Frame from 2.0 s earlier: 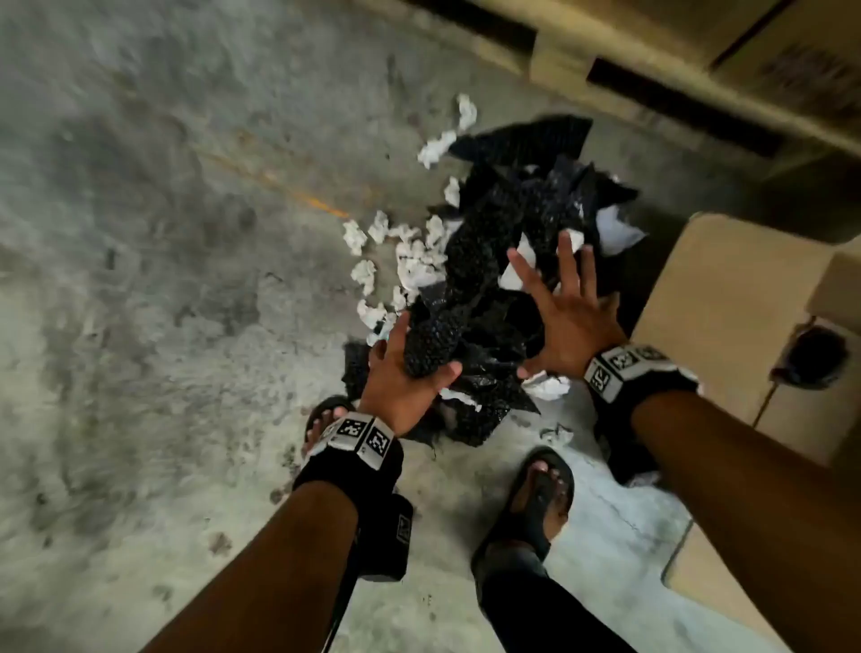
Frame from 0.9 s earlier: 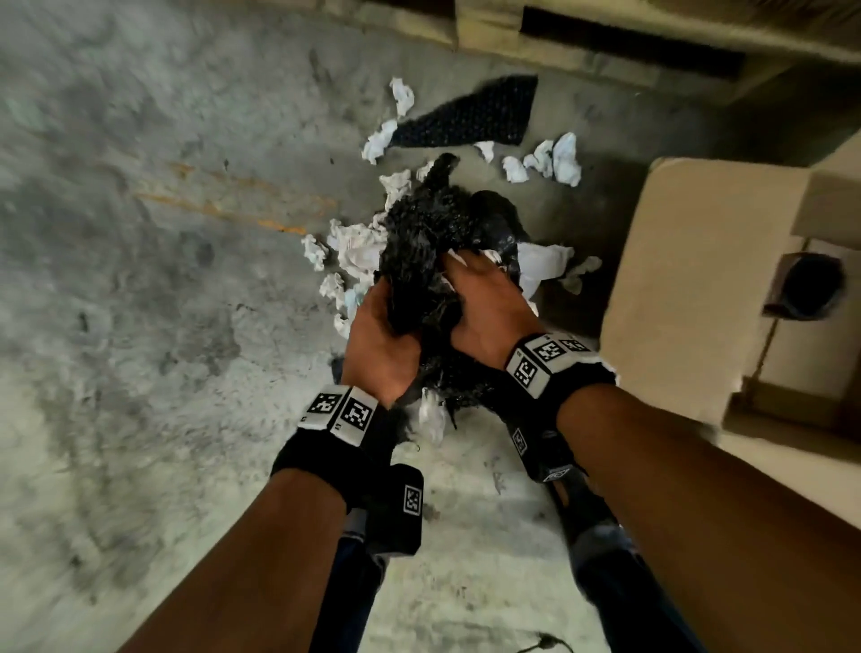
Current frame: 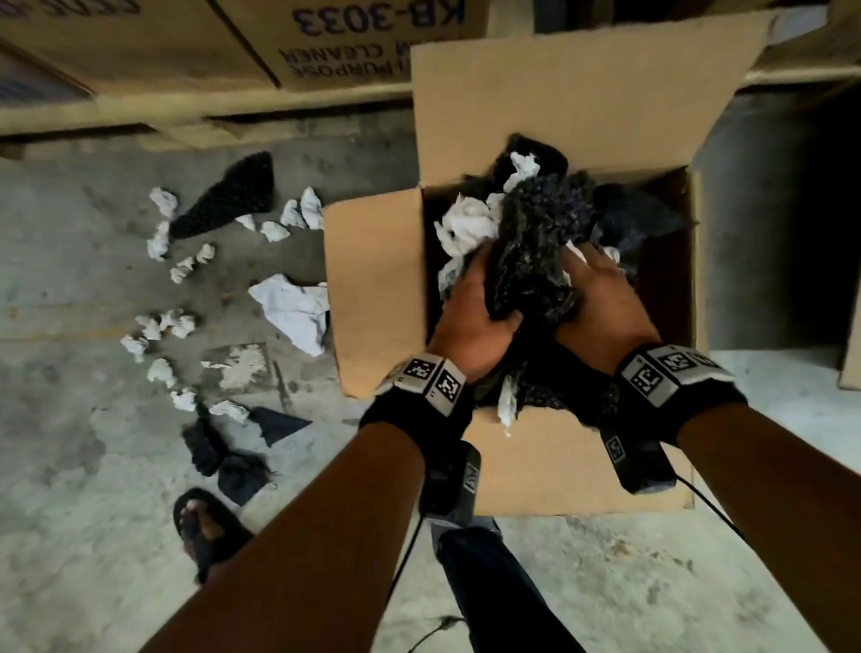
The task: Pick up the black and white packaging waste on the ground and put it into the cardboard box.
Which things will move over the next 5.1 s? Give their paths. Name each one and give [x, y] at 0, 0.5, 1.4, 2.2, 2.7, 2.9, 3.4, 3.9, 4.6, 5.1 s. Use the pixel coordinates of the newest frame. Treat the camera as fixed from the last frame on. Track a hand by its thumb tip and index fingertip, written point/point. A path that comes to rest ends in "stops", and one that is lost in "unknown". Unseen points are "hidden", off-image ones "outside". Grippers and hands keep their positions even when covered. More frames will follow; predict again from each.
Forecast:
bundle of black and white packaging waste: [531, 263] [520, 284] [491, 283] stops
small black wrap scraps: [222, 458] [222, 458] [242, 440] [252, 416] [220, 372] [214, 356] hidden hidden hidden hidden
left hand: [521, 308]/[491, 243] [472, 323]/[435, 264] [190, 501]/[140, 456] [209, 445]/[214, 440] [175, 393]/[166, 401] [207, 386]/[146, 362] [154, 370]/[155, 380] [151, 357]/[142, 338] [177, 277]/[161, 263] [215, 258]/[212, 237]
right hand: [540, 314]/[546, 251] [548, 319]/[562, 278] [221, 471]/[183, 427] [256, 414]/[235, 396] [203, 358]/[187, 340] [156, 349]/[154, 310] [159, 319]/[191, 307] [155, 339]/[154, 323] [188, 236]/[201, 207] [234, 224]/[228, 194]

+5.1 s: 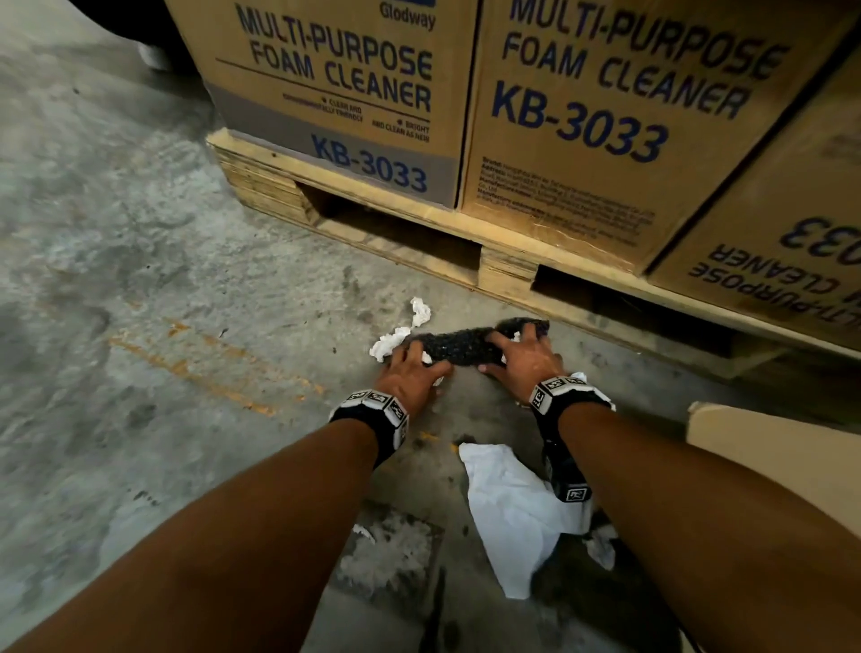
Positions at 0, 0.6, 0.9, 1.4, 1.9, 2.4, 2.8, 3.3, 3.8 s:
triangular black bubble wrap piece: [471, 345] [441, 327] [410, 313] [461, 315] hidden hidden hidden hidden hidden
white paper sheet: [518, 514] [518, 514] [518, 514] [518, 514] [518, 514] [525, 533] [507, 479] [464, 442] [471, 408]
left hand: [440, 388]/[445, 366] [391, 355]/[404, 326] [387, 361]/[402, 334] [404, 361]/[401, 354] [525, 426]/[518, 405] [501, 518]/[510, 476] [484, 439]/[502, 439] [459, 433]/[466, 416] [487, 395]/[475, 376]
right hand: [482, 366]/[488, 337] [453, 329]/[461, 323] [420, 332]/[409, 295] [453, 326]/[463, 317] [567, 376]/[581, 375] [557, 402]/[547, 383] [535, 400]/[548, 387] [526, 411]/[533, 408] [525, 381]/[531, 381]

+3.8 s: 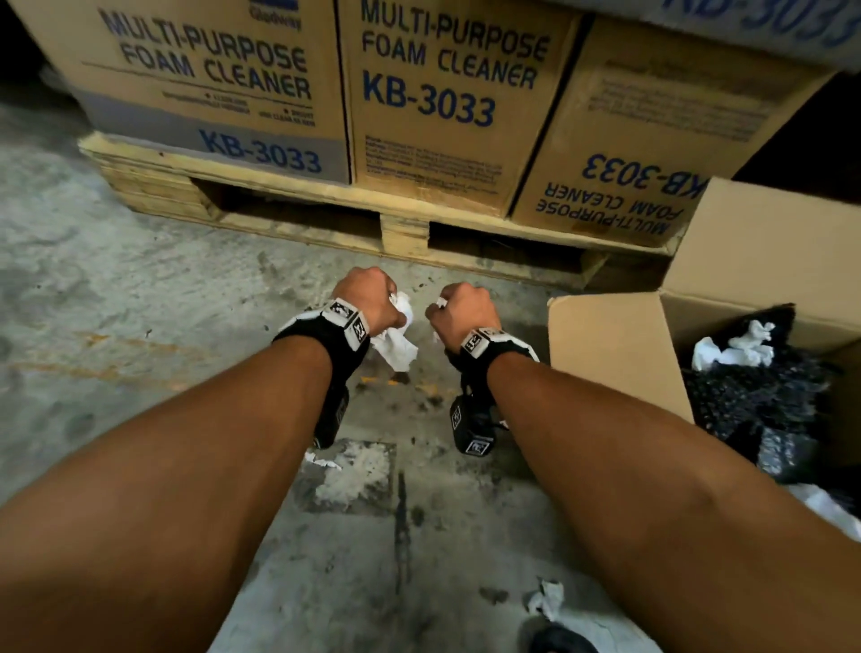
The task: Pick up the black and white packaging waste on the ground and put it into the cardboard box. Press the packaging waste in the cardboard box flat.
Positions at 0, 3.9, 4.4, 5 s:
white paper sheet: [397, 337] [734, 368] stops

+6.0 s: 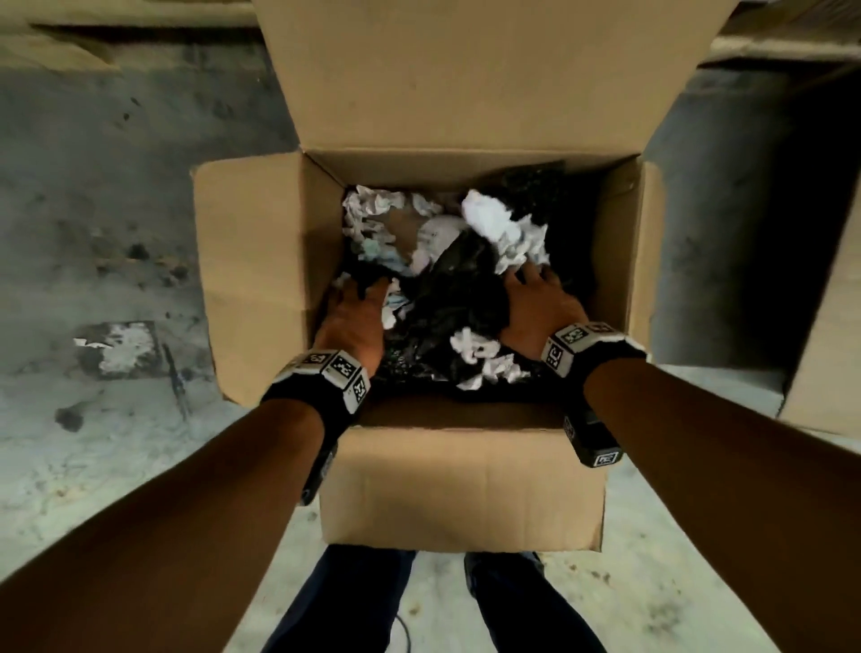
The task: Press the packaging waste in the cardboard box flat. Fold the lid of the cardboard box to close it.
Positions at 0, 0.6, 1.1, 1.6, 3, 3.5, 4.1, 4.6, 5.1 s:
bundle of black and white packaging waste: [451, 289] [450, 285] [449, 270] stops
left hand: [370, 327]/[386, 273] [411, 362]/[421, 304] [489, 349]/[471, 288] [651, 336]/[651, 267] [451, 455]/[428, 423] [247, 346]/[198, 312] [149, 377]/[155, 365] [427, 441]/[396, 377] [356, 495]/[298, 457]
right hand: [491, 333]/[508, 268] [467, 341]/[459, 288] [553, 337]/[560, 286] [665, 320]/[671, 300] [521, 379]/[526, 320] [324, 338]/[296, 288] [307, 346]/[272, 285] [539, 417]/[534, 355] [585, 481]/[603, 424]

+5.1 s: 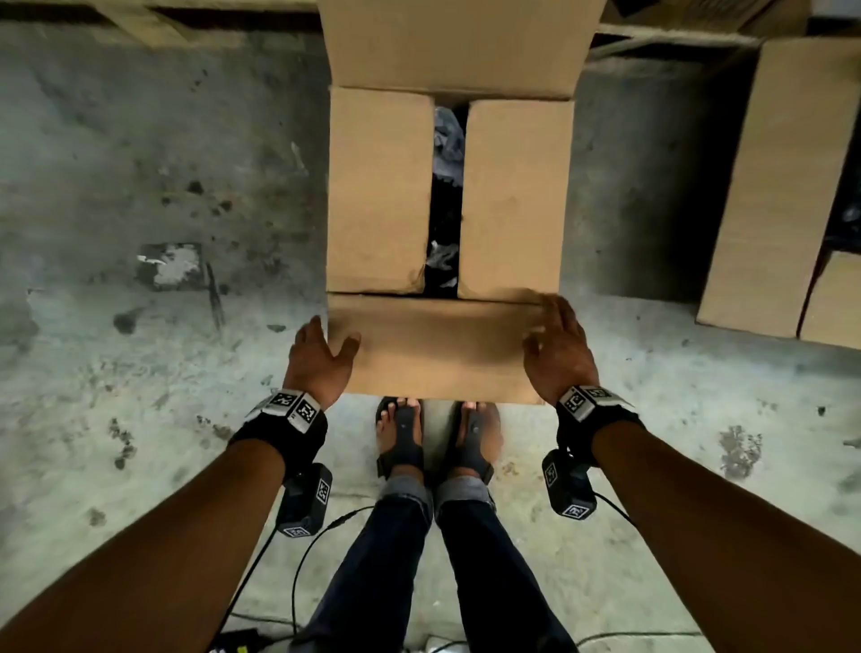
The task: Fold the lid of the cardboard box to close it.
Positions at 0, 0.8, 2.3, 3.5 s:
left hand: [357, 334]/[314, 315] [383, 291]/[357, 252] [399, 215]/[389, 169] [420, 215]/[400, 170]
right hand: [531, 337]/[546, 297] [531, 272]/[538, 242] [490, 35]/outside [463, 220]/[486, 172]

